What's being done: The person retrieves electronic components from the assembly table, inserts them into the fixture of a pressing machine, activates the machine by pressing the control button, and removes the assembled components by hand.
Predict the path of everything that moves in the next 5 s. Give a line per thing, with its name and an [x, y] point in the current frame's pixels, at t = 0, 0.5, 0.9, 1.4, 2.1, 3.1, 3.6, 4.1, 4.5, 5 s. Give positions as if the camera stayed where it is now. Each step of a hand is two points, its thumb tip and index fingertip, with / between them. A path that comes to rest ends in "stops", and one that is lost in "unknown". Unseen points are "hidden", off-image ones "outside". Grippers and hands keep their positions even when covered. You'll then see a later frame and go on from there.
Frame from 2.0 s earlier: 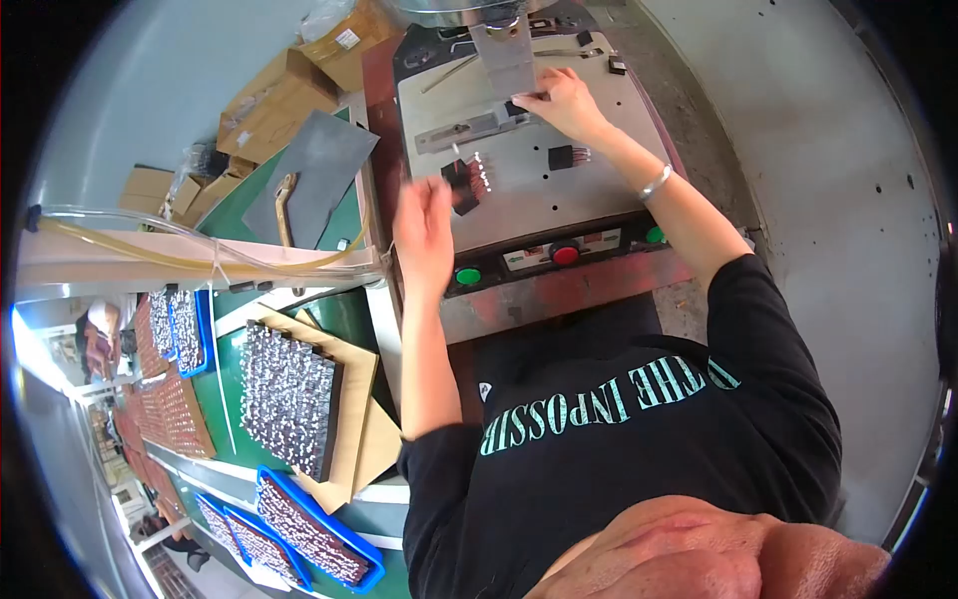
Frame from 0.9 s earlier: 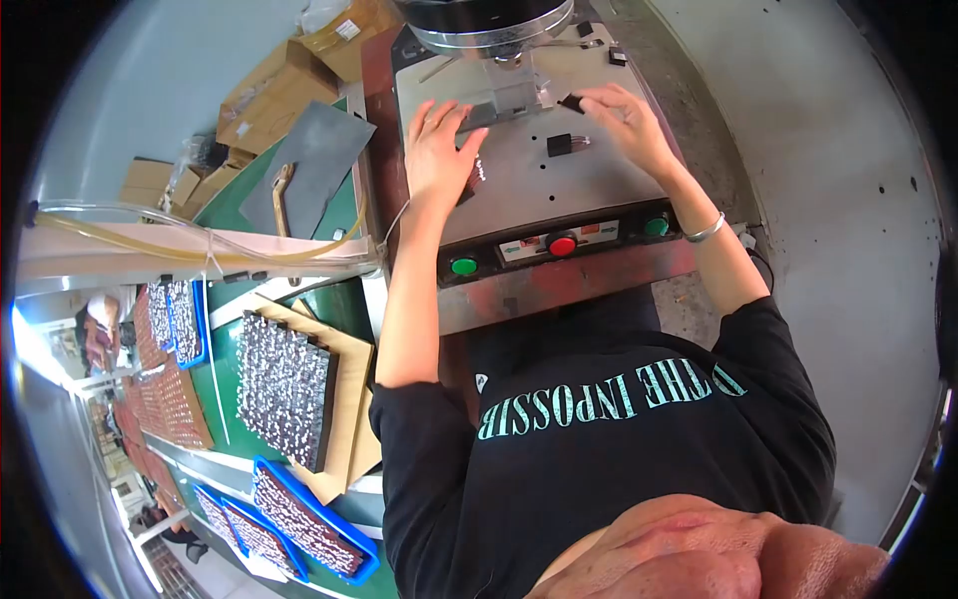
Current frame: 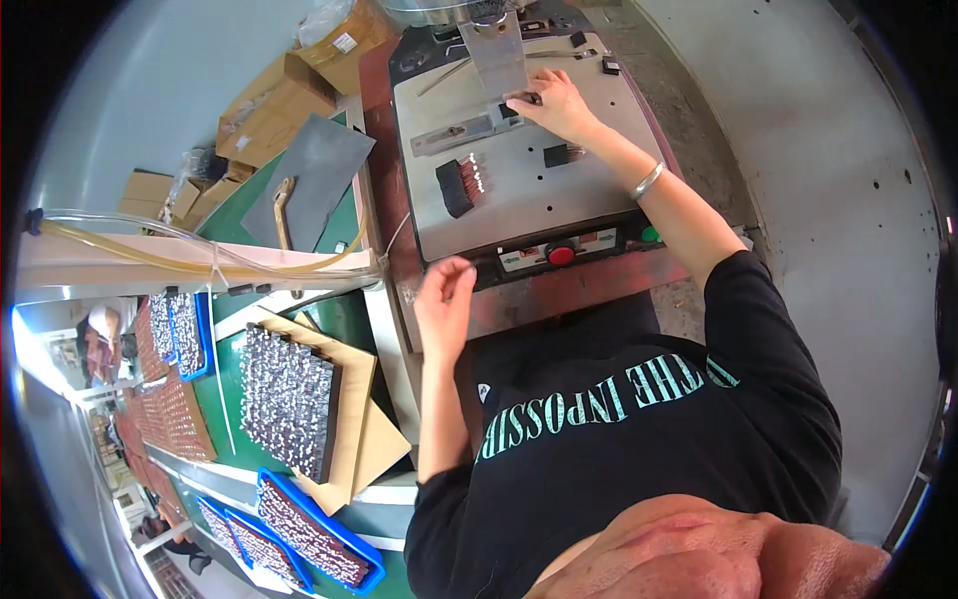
small black wired component: [485, 271] [457, 211] hidden hidden hidden hidden hidden hidden hidden hidden
small black wired component: [509, 109] [499, 109] [491, 108] [480, 108] [483, 264] hidden hidden hidden hidden hidden
small black wired component: [555, 154] [551, 156] [564, 128] [533, 100] [514, 109] [514, 109] [492, 278] [459, 216] hidden hidden
small black wired component: hidden hidden [562, 153] [562, 153] [564, 150] [566, 103] [508, 109] [494, 111] [483, 113] [468, 116]
small black wired component: hidden hidden hidden hidden hidden [564, 149] [564, 149] [562, 148] [578, 121] [520, 108]
left hand: [468, 273]/[463, 266] [460, 217]/[450, 206] [483, 143]/[469, 123] [483, 113]/[473, 103] [468, 259]/[460, 253] [501, 117]/[491, 104] [476, 286]/[474, 278] [464, 221]/[453, 213] [491, 134]/[477, 113] [466, 121]/[454, 114]
right hand: [511, 107]/[516, 94] [550, 163]/[543, 153] [571, 127]/[564, 120] [537, 97]/[539, 93] [563, 154]/[550, 138] [570, 97]/[571, 92] [519, 97]/[517, 86] [569, 157]/[564, 142] [586, 121]/[582, 114] [522, 100]/[528, 93]

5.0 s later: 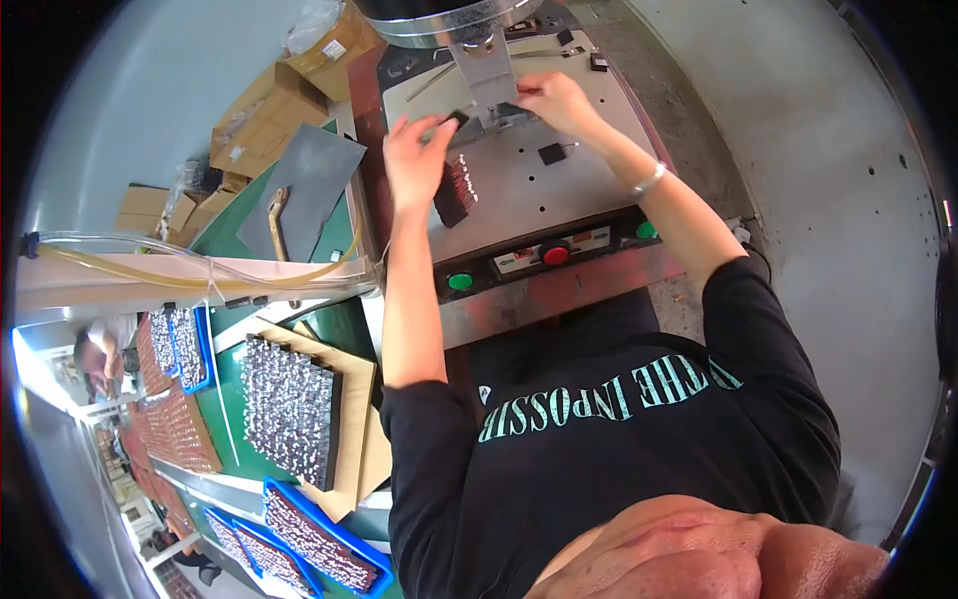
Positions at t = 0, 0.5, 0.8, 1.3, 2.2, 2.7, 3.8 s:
short stack of black wired components: [452, 193] [452, 193] [452, 193] [452, 193] [452, 193] [443, 199] [466, 156]
small black wired component: [457, 120] [478, 275] [450, 217] hidden hidden hidden hidden
small black wired component: [509, 109] [498, 110] hidden hidden [479, 281] [447, 229] hidden
small black wired component: [551, 153] [551, 153] [553, 153] [570, 140] [497, 111] hidden hidden
left hand: [455, 125]/[442, 118] [465, 285]/[459, 277] [456, 231]/[442, 223] [478, 133]/[461, 106] [463, 293]/[457, 284] [450, 240]/[439, 229] [483, 180]/[458, 167]
right hand: [511, 101]/[516, 94] [539, 117]/[535, 110] [561, 160]/[557, 141] [578, 141]/[574, 131] [508, 102]/[507, 88] [462, 174]/[428, 169] [467, 130]/[453, 127]

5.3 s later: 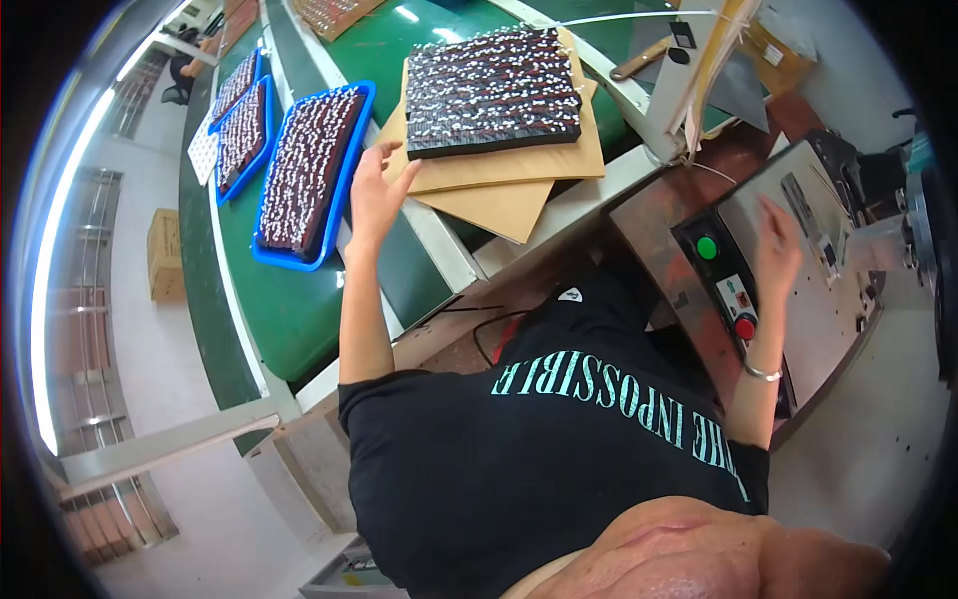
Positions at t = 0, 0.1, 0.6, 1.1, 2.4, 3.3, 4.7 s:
long row of black wired components: [494, 141] [494, 142] [505, 150] [494, 147] [491, 155] [483, 153] [823, 312]
left hand: [416, 163]/[397, 143] [437, 153]/[405, 123] [433, 174]/[417, 145] [483, 167]/[471, 137] [471, 171]/[467, 141] [467, 168]/[464, 141] [774, 274]/[814, 234]
right hand: [763, 214]/[762, 198] [675, 184]/[677, 156] [571, 165]/[578, 133] [534, 161]/[532, 133] [513, 163]/[510, 136] [511, 161]/[501, 136] [837, 373]/[851, 360]

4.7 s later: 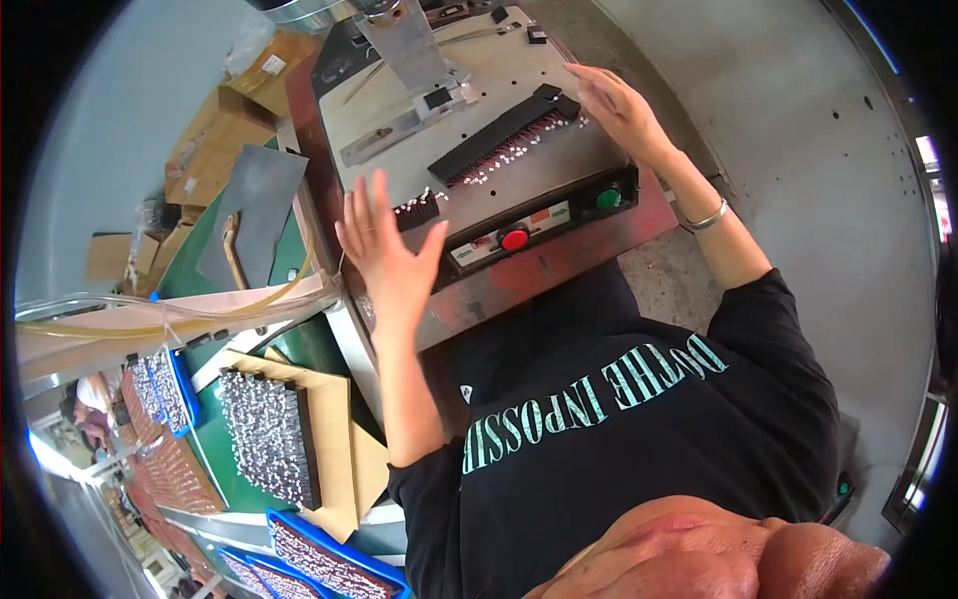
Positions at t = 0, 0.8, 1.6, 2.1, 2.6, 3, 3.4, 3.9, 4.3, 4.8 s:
long row of black wired components: [491, 142] [483, 150] [487, 145] [483, 144] [469, 153] [459, 160] [479, 144] [498, 123] [494, 58] hidden
left hand: [438, 223]/[383, 170] [437, 236]/[417, 194] [437, 216]/[421, 170] [414, 206]/[409, 175] [426, 196]/[404, 169] [425, 201]/[406, 177] [431, 199]/[415, 168] [506, 190]/[461, 161] [519, 216]/[519, 202] [772, 342]/[779, 310]
right hand: [585, 98]/[570, 71] [576, 120]/[556, 86] [572, 101]/[566, 74] [569, 83]/[560, 65] [519, 89]/[539, 75] [548, 65]/[543, 50] [555, 85]/[550, 67] [501, 45]/[489, 30] [519, 46]/[509, 25] [505, 54]/[497, 46]

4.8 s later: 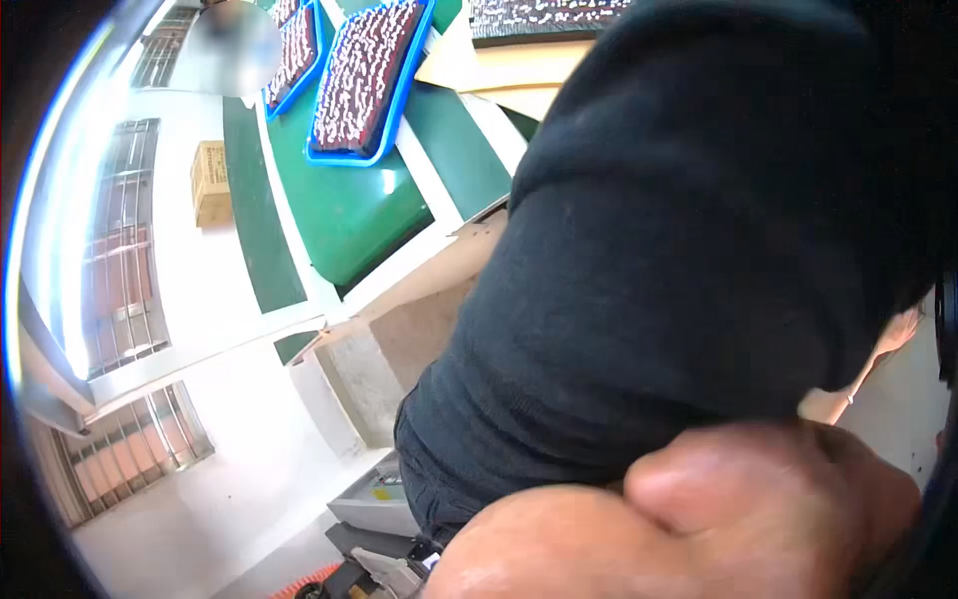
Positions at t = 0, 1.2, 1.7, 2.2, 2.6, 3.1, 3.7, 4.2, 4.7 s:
small black wired component: [888, 223] [888, 223] [888, 223] [888, 205] [794, 232] [793, 199] [837, 199] stops
small black wired component: hidden hidden hidden [899, 260] [883, 220] [883, 222] [883, 217] [884, 213] [787, 203]
small black wired component: hidden hidden hidden hidden hidden [911, 269] [917, 273] [906, 259] [889, 221]

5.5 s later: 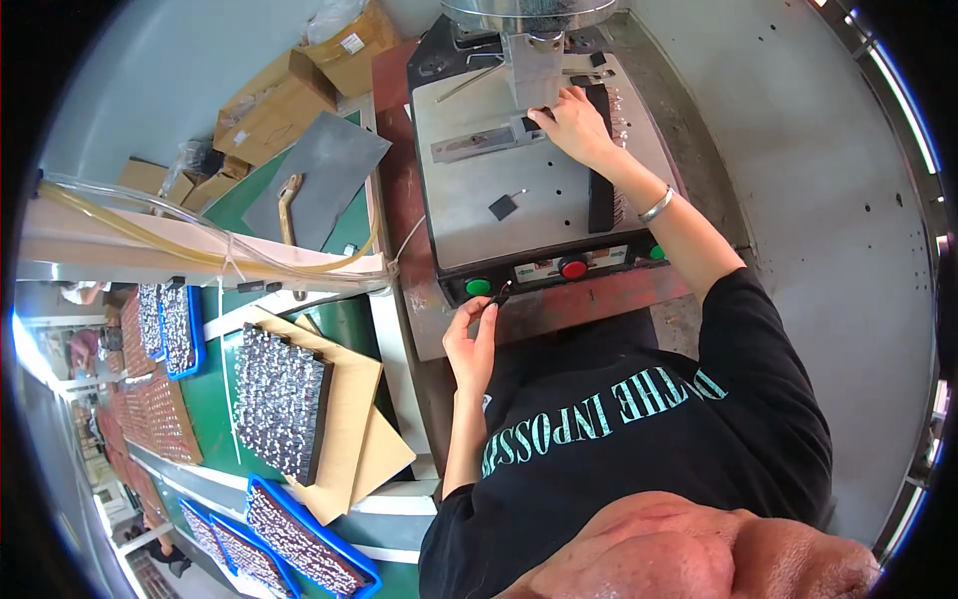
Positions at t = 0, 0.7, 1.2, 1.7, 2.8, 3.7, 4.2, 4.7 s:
small black wired component: [500, 297] hidden hidden [499, 198] [499, 198] [499, 198] hidden hidden
small black wired component: [533, 121] hidden hidden [537, 123] [537, 123] [537, 123] [537, 123] [531, 198]
small black wired component: hidden hidden hidden hidden hidden hidden [604, 212] [545, 121]
left hand: [490, 306]/[486, 301] [506, 211]/[495, 203] [491, 181]/[483, 183] [486, 463]/[505, 437] outside [374, 591]/[390, 564] [520, 150]/[517, 135] [526, 206]/[519, 196]
right hand: [533, 114]/[533, 104] [664, 178]/[664, 158] [674, 184]/[670, 162] [672, 187]/[672, 174] [673, 194]/[675, 185] [672, 193]/[676, 174] [602, 236]/[593, 221] [540, 116]/[548, 112]

